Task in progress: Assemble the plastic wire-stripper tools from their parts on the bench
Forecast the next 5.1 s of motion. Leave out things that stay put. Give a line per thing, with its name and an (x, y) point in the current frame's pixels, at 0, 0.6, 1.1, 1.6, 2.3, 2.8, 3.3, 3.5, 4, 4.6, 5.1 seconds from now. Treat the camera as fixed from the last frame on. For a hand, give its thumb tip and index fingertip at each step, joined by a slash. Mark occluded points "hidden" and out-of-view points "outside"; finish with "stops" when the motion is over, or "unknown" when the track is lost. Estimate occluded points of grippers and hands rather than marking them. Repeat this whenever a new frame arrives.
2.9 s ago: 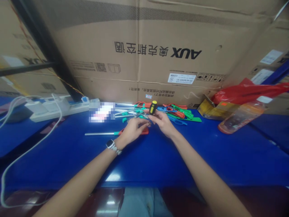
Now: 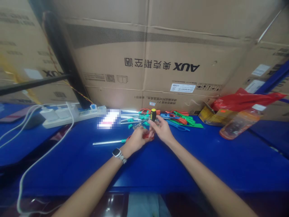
black and yellow screwdriver: (153, 118) (152, 117) (158, 120) (158, 118) (169, 140) (170, 143) stops
orange tool with metal tube: (140, 137) (140, 137) (141, 138) (141, 137) (137, 138) (140, 135) (145, 107) (145, 107) (145, 111) stops
left hand: (153, 138)/(150, 138) (153, 139)/(150, 138) (153, 138)/(151, 136) (152, 138)/(151, 136) (138, 143)/(137, 134) (134, 139)/(137, 133) (136, 106)/(139, 107) (136, 107)/(138, 109) (135, 110)/(138, 109) (146, 115)/(147, 114) (164, 118)/(166, 118)
right hand: (148, 121)/(151, 122) (147, 120)/(151, 120) (149, 122)/(156, 121) (149, 121)/(154, 122) (163, 137)/(169, 139) (150, 137)/(151, 134) (156, 108)/(154, 105) (156, 108)/(155, 107) (156, 110)/(154, 108) (165, 117)/(163, 116) (181, 125)/(179, 121)

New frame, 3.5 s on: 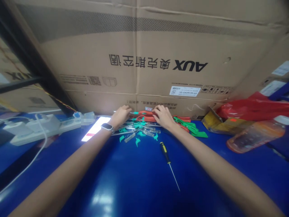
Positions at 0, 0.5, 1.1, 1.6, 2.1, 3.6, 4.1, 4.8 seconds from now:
left hand: (130, 114)/(132, 115) (129, 117)/(132, 116) (141, 125)/(142, 124) (163, 128)/(165, 127) (171, 123)/(174, 119) (129, 132)/(129, 133) (129, 128)/(129, 127) (130, 136)/(129, 136)
right hand: (153, 115)/(152, 113) (154, 117)/(151, 114) (164, 127)/(162, 126) (182, 135)/(180, 130) (181, 126)/(179, 121) (145, 133)/(144, 132) (148, 133)/(148, 130) (149, 128)/(148, 128)

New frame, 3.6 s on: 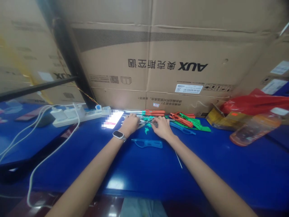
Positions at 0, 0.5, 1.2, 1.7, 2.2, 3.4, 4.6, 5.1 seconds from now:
metal tube with wired igniter: hidden hidden hidden hidden (131, 108) (131, 111) (128, 112) (126, 107)
left hand: (139, 122)/(139, 124) (140, 117)/(140, 117) (140, 125)/(139, 125) (142, 118)/(145, 116) (142, 110)/(147, 106) (144, 108)/(145, 108) (139, 110)/(141, 110) (135, 105)/(137, 105)
right hand: (153, 124)/(152, 123) (156, 123)/(155, 121) (157, 119)/(156, 120) (157, 119)/(155, 115) (161, 119)/(155, 115) (155, 115)/(158, 116) (152, 116)/(150, 116) (152, 121)/(148, 117)

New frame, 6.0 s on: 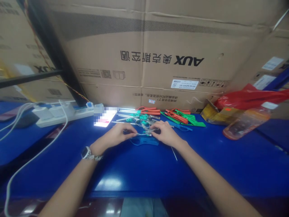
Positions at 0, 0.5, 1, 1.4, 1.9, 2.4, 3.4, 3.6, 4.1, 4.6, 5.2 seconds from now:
blue plastic handle shell: (144, 140) (144, 140) (142, 141) (140, 140) (138, 142) (138, 141) (141, 143) (141, 143) (147, 141) stops
metal tube with wired igniter: (130, 133) (127, 136) (129, 139) (132, 137) (131, 135) (130, 135) (113, 141) (112, 141) (118, 138) stops
left hand: (137, 135)/(138, 135) (134, 140)/(135, 140) (140, 140)/(140, 141) (139, 141)/(139, 138) (133, 136)/(134, 136) (132, 136)/(134, 137) (138, 143)/(139, 143) (139, 143)/(141, 142) (141, 144)/(138, 149) (141, 143)/(138, 149) (142, 143)/(142, 148)
right hand: (151, 133)/(149, 131) (150, 136)/(148, 133) (147, 142)/(145, 139) (143, 143)/(145, 143) (145, 140)/(144, 139) (146, 142)/(146, 141) (144, 145)/(144, 145) (146, 148)/(143, 145) (149, 137)/(146, 134) (148, 139)/(146, 137) (150, 143)/(147, 140)

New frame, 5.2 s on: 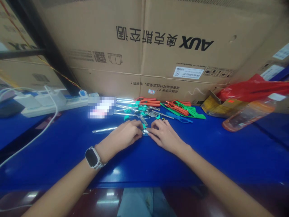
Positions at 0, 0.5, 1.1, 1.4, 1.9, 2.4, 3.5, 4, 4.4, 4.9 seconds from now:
blue plastic handle shell: (145, 134) (145, 133) (138, 129) (135, 129) (130, 130) (131, 130) (140, 131) stops
metal tube with wired igniter: (116, 128) (116, 128) (123, 125) (121, 125) (119, 127) (118, 127) (112, 127) stops
green plastic trigger: hidden hidden hidden hidden hidden hidden hidden (140, 118) (136, 126) (137, 129)
left hand: (141, 135)/(141, 139) (141, 134)/(141, 139) (128, 126)/(132, 122) (125, 128)/(130, 126) (124, 129)/(129, 127) (125, 128)/(128, 130) (137, 119)/(141, 118) (138, 120)/(140, 120) (132, 125)/(134, 126) (133, 127)/(137, 129)
right hand: (149, 134)/(146, 131) (151, 134)/(144, 130) (153, 131)/(148, 124) (144, 128)/(142, 122) (133, 128)/(130, 127) (133, 129)/(130, 127) (143, 122)/(145, 123) (141, 119)/(141, 119) (142, 132)/(141, 132) (143, 131)/(142, 133)

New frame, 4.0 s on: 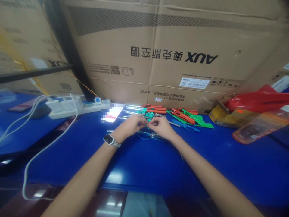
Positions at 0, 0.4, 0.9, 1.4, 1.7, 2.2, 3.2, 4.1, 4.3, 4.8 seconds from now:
metal tube with wired igniter: (121, 132) (121, 132) (121, 132) (121, 132) (121, 132) (121, 132) hidden (123, 138) (124, 138) hidden
green plastic trigger: (148, 124) (143, 132) (144, 134) (148, 136) (148, 135) (148, 134) (146, 132) hidden hidden hidden
left hand: (145, 125)/(148, 126) (139, 131)/(142, 131) (140, 132)/(145, 134) (143, 133)/(147, 135) (143, 134)/(147, 134) (143, 134)/(146, 134) (143, 135)/(145, 134) (146, 134)/(143, 134) stops
right hand: (148, 125)/(149, 125) (149, 137)/(148, 137) (150, 137)/(149, 139) (154, 141)/(151, 135) (154, 140)/(151, 135) (148, 136)/(148, 135) (149, 133)/(149, 134) (152, 133)/(150, 135) (153, 132)/(151, 133) (151, 131)/(150, 134)

